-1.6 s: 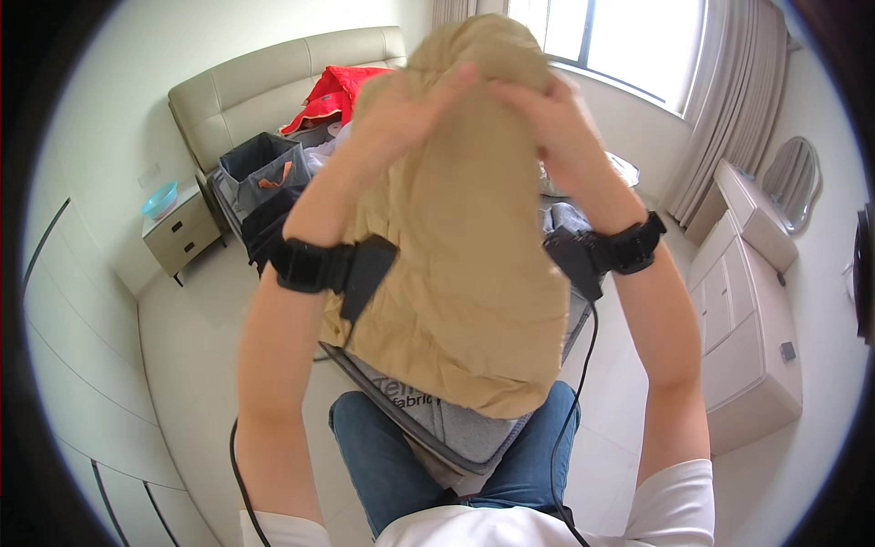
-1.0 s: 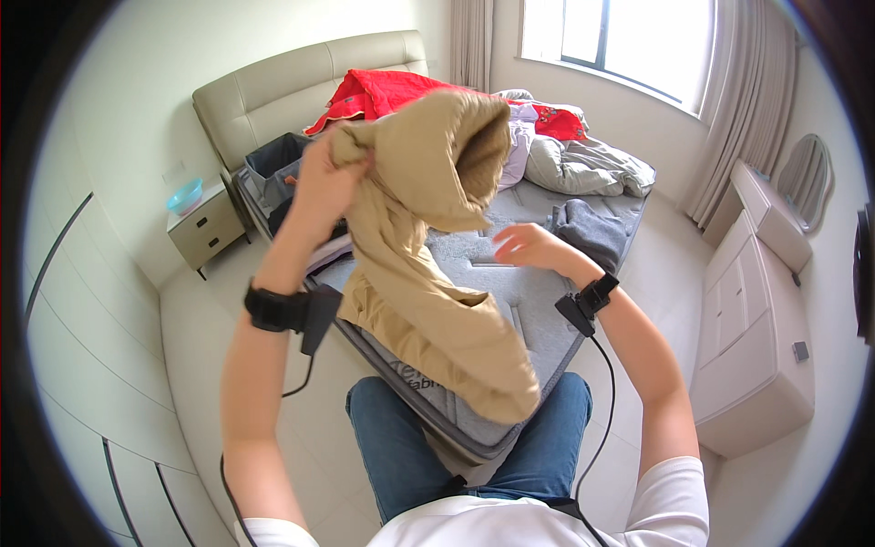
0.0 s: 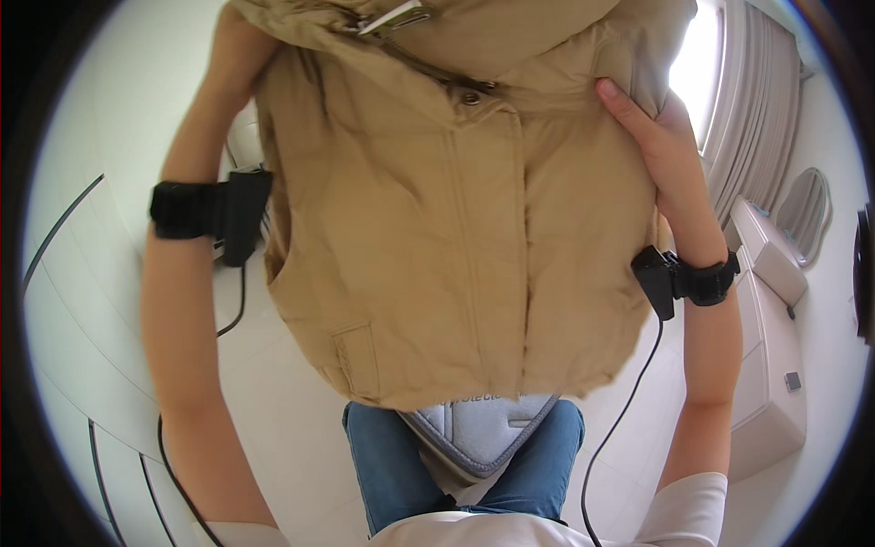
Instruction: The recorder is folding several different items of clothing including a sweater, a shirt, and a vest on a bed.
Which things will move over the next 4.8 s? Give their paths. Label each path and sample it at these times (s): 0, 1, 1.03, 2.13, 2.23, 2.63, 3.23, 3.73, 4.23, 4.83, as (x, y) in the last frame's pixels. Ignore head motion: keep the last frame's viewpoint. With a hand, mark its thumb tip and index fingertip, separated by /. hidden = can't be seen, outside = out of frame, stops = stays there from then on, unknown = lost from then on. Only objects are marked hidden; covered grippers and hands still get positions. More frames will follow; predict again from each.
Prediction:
tan puffer vest: (458, 205) (473, 347) (475, 344) (469, 346) (470, 347) (470, 357) (479, 304) (468, 338) (471, 346) (467, 351)
left hand: (296, 12)/outside (389, 349)/(361, 346) (386, 349)/(361, 346) (462, 337)/(443, 310) (459, 335)/(443, 310) (432, 274)/(403, 264) (431, 211)/(424, 194) (398, 300)/(418, 286) (474, 335)/(471, 312) (488, 385)/(474, 346)
right hand: (595, 83)/(595, 68) (562, 344)/(575, 343) (561, 342)/(575, 341) (472, 334)/(480, 302) (483, 328)/(486, 300) (512, 278)/(521, 279) (535, 218)/(534, 212) (564, 312)/(565, 298) (511, 332)/(508, 316) (484, 375)/(483, 348)

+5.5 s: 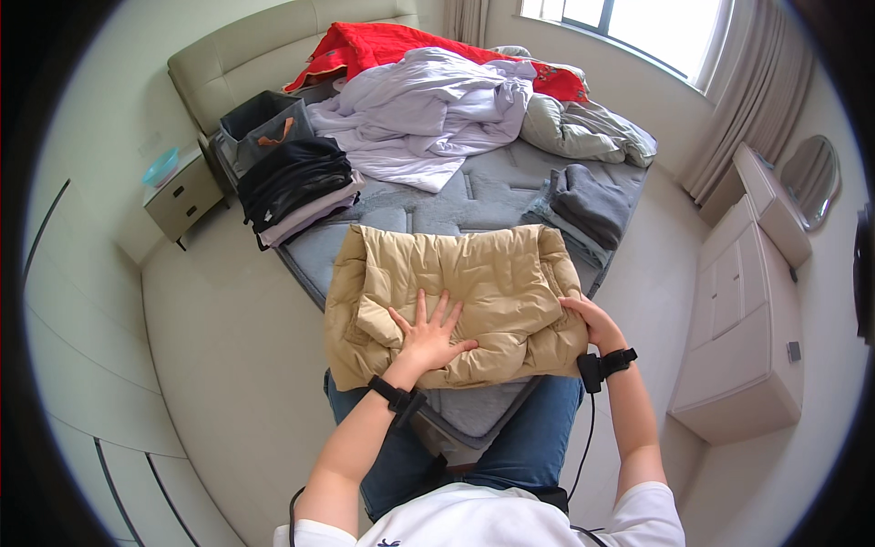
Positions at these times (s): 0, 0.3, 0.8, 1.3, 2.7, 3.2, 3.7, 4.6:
tan puffer vest: (454, 304) (443, 296) (385, 293) (378, 294) (377, 302) (414, 269) (462, 269) (468, 276)
left hand: (478, 342)/(459, 299) (461, 338)/(447, 289) (320, 300)/(364, 290) (373, 325)/(342, 292) (355, 333)/(330, 315) (376, 291)/(366, 286) (469, 312)/(443, 304) (396, 251)/(384, 245)
right hand: (564, 293)/(555, 284) (531, 262)/(521, 244) (379, 337)/(364, 298) (358, 352)/(346, 318) (389, 349)/(383, 297) (471, 272)/(476, 223) (477, 304)/(483, 253) (468, 316)/(483, 266)

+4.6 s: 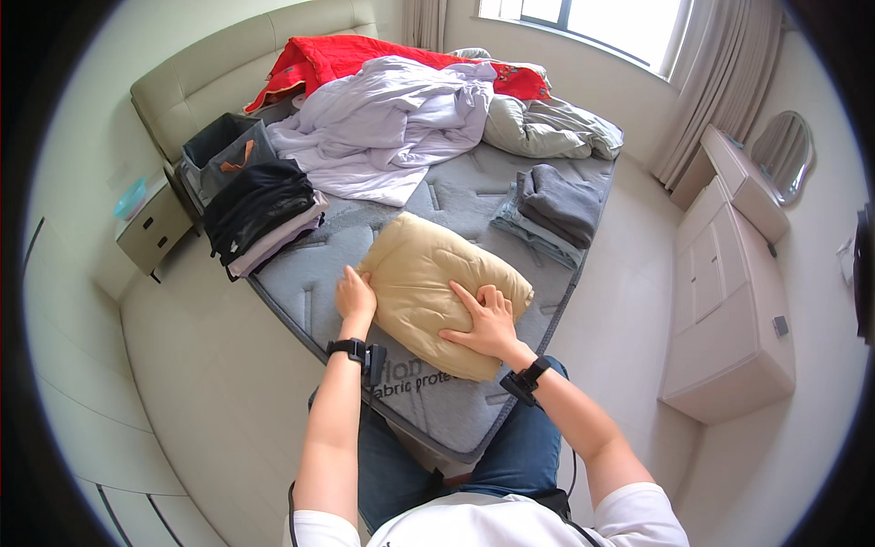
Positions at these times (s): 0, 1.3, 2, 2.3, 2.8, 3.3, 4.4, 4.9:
tan puffer vest: (442, 291) (445, 292) (435, 238) (419, 155) (402, 197) (406, 190) stops
left hand: (367, 270)/(354, 265) (395, 272)/(366, 246) (371, 231)/(370, 231) (358, 172)/(351, 174) (355, 212)/(353, 226) (374, 243)/(354, 228) (418, 361)/(381, 318) (418, 375)/(387, 332)
right hand: (446, 332)/(456, 280) (454, 335)/(517, 280) (497, 272)/(488, 261) (491, 171)/(483, 160) (465, 200)/(475, 200) (464, 229)/(472, 212) (419, 362)/(427, 302) (425, 374)/(428, 318)

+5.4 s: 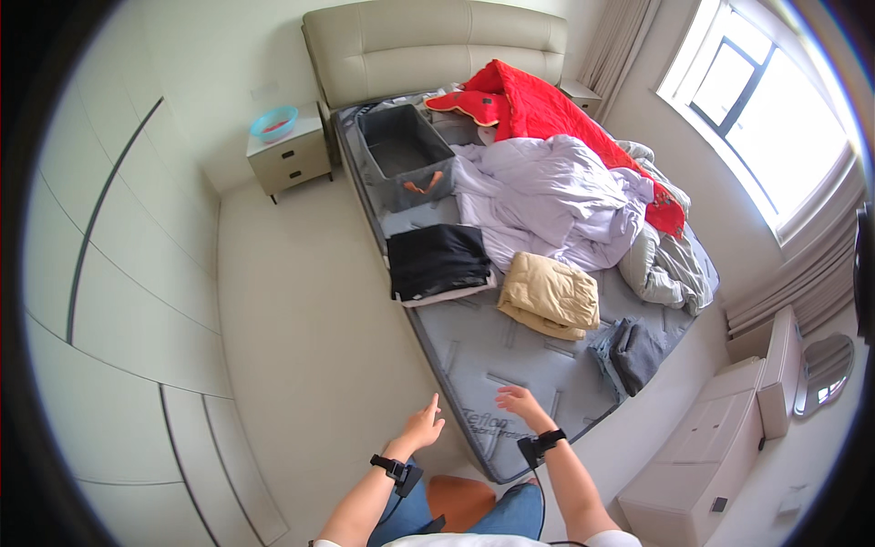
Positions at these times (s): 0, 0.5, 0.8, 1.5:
left hand: (443, 418)/(434, 390) (339, 392)/(330, 366) (349, 381)/(344, 353) (408, 290)/(388, 284)
right hand: (501, 395)/(499, 389) (456, 349)/(454, 346) (476, 344)/(474, 345) (478, 274)/(495, 275)

